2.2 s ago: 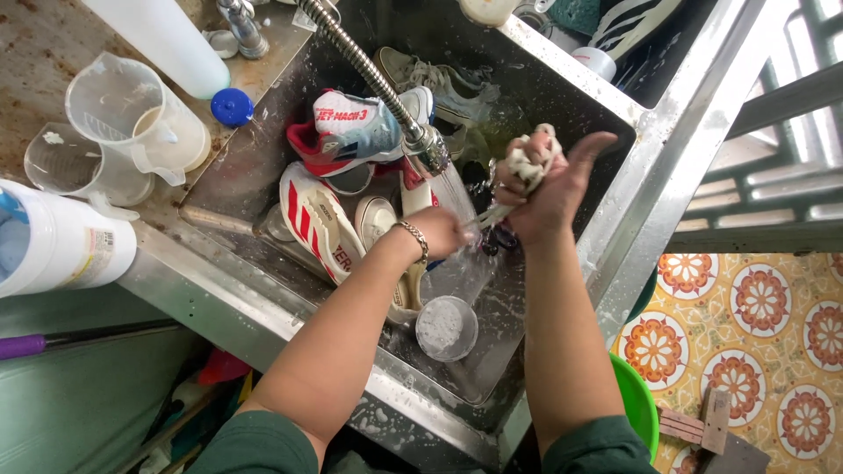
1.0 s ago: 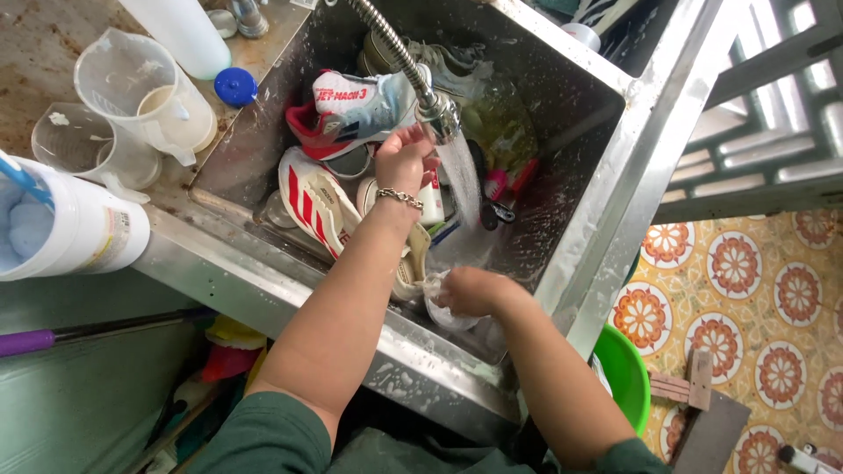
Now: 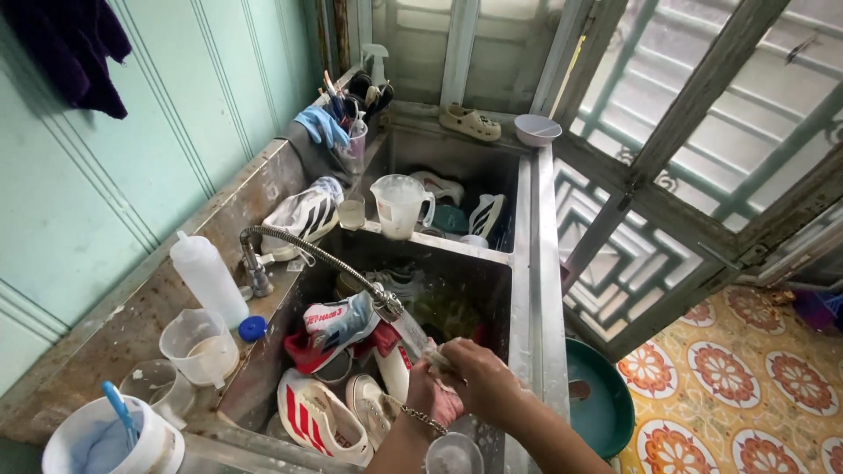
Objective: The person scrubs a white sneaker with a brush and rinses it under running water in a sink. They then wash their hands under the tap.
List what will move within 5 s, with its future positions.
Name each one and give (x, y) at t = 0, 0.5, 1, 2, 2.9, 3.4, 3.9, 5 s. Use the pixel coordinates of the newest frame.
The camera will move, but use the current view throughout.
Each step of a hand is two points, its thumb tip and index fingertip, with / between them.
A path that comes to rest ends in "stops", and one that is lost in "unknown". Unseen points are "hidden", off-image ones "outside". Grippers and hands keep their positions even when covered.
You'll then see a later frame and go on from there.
bundle of white shoelaces: (437, 359) hidden hidden hidden (445, 377) hidden hidden hidden
left hand: (436, 348)/(469, 344) (434, 352)/(469, 339) (423, 350)/(458, 338) (445, 347)/(469, 338) (425, 345)/(448, 330) (419, 357)/(433, 325) (435, 350)/(461, 336) (422, 344)/(439, 326)
right hand: (447, 382)/(444, 371) (447, 359)/(446, 329) (437, 360)/(426, 329) (425, 386)/(427, 337) (438, 376)/(430, 338) (411, 399)/(404, 362) (436, 365)/(436, 326) (437, 363)/(434, 326)

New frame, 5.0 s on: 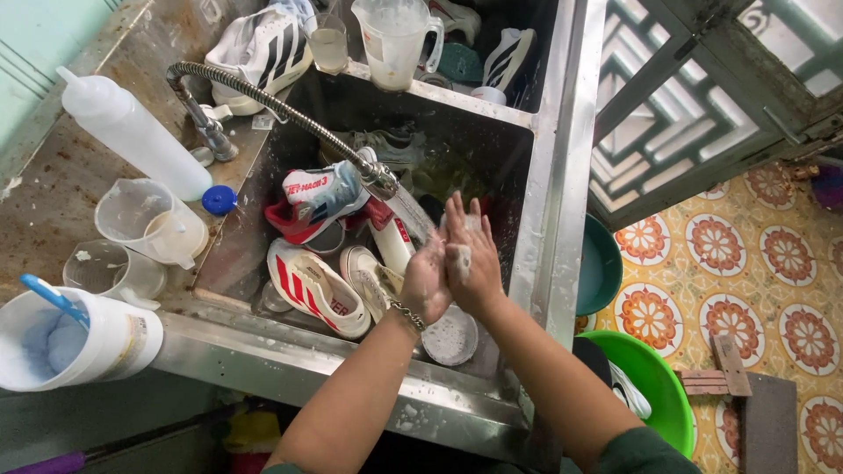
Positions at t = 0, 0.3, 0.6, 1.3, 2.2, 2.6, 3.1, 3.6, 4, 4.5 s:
bundle of white shoelaces: hidden hidden hidden (405, 213) (425, 206) hidden hidden hidden hidden hidden
left hand: (422, 228)/(442, 207) (429, 223)/(447, 203) (407, 207)/(422, 188) (369, 183)/(391, 191) (424, 186)/(442, 189) (445, 200)/(467, 193) (442, 202)/(473, 190) (440, 202)/(469, 189) (424, 193)/(462, 192) (446, 212)/(452, 180)
right hand: (439, 252)/(437, 209) (434, 243)/(429, 200) (437, 256)/(428, 241) (413, 194)/(397, 193) (440, 216)/(439, 194) (435, 224)/(444, 177) (453, 208)/(456, 165) (446, 238)/(446, 200) (427, 238)/(428, 200) (460, 210)/(455, 173)

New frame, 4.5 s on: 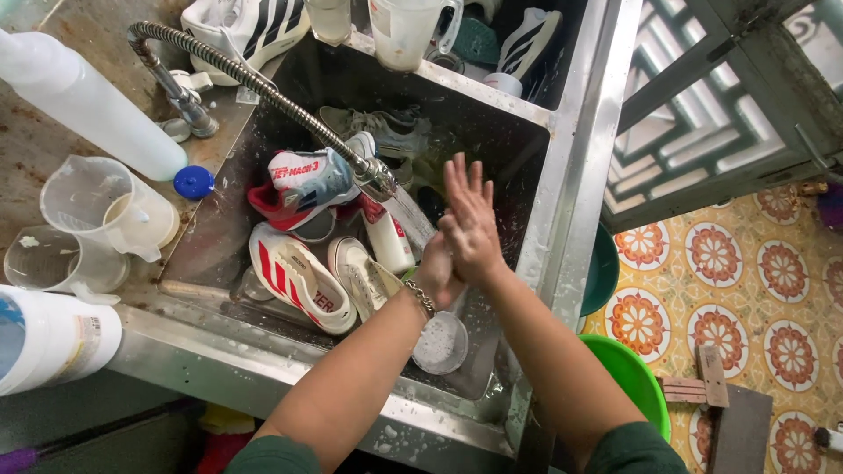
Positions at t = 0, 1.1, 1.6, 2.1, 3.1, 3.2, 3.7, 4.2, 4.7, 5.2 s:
bundle of white shoelaces: hidden (401, 210) (397, 209) (401, 203) (416, 205) (411, 218) (428, 193) (440, 187) (440, 210) (450, 211)
red scrub brush: (480, 209) (480, 209) (480, 209) (480, 209) (486, 207) (485, 204) (477, 225) (467, 254) (451, 297) (445, 234)
left hand: (444, 220)/(453, 181) (359, 191)/(392, 189) (359, 192)/(393, 207) (378, 183)/(405, 193) (393, 197)/(413, 203) (376, 201)/(406, 216) (417, 208)/(436, 160) (458, 200)/(458, 181) (454, 210)/(451, 194) (448, 238)/(458, 231)
right hand: (459, 216)/(457, 173) (415, 188)/(401, 173) (420, 167)/(406, 197) (412, 181)/(399, 196) (463, 221)/(491, 213) (464, 215)/(497, 210) (443, 228)/(455, 222) (426, 350)/(426, 345) (452, 316)/(438, 291) (462, 190)/(470, 214)

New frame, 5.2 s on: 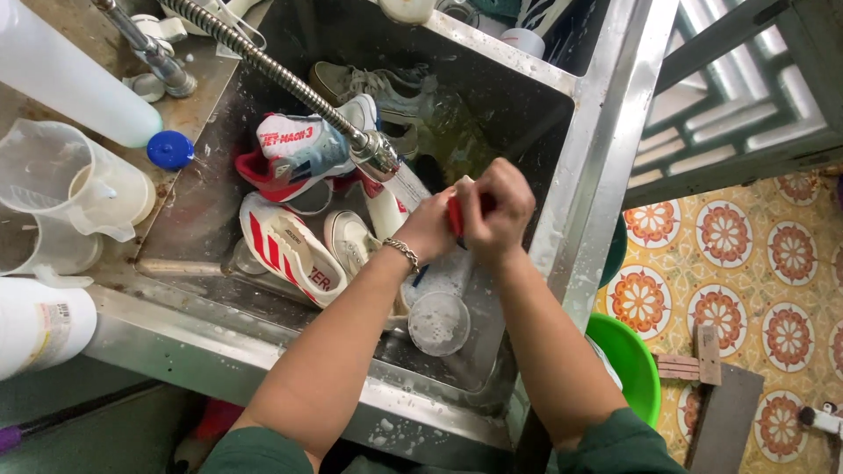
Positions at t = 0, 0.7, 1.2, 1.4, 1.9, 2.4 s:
bundle of white shoelaces: (461, 188) (454, 202) (449, 202) (452, 195) (422, 204) (412, 190)
red scrub brush: (456, 217) (471, 208) (453, 224) (464, 202) (486, 188) (486, 188)
left hand: (458, 219)/(468, 210) (453, 227)/(476, 220) (453, 218)/(470, 204) (458, 220)/(471, 204) (419, 218)/(415, 221) (409, 185)/(393, 189)
right hand: (477, 169)/(485, 196) (494, 159)/(493, 192) (465, 168)/(476, 199) (477, 158)/(487, 190) (431, 186)/(429, 181) (423, 166)/(401, 182)

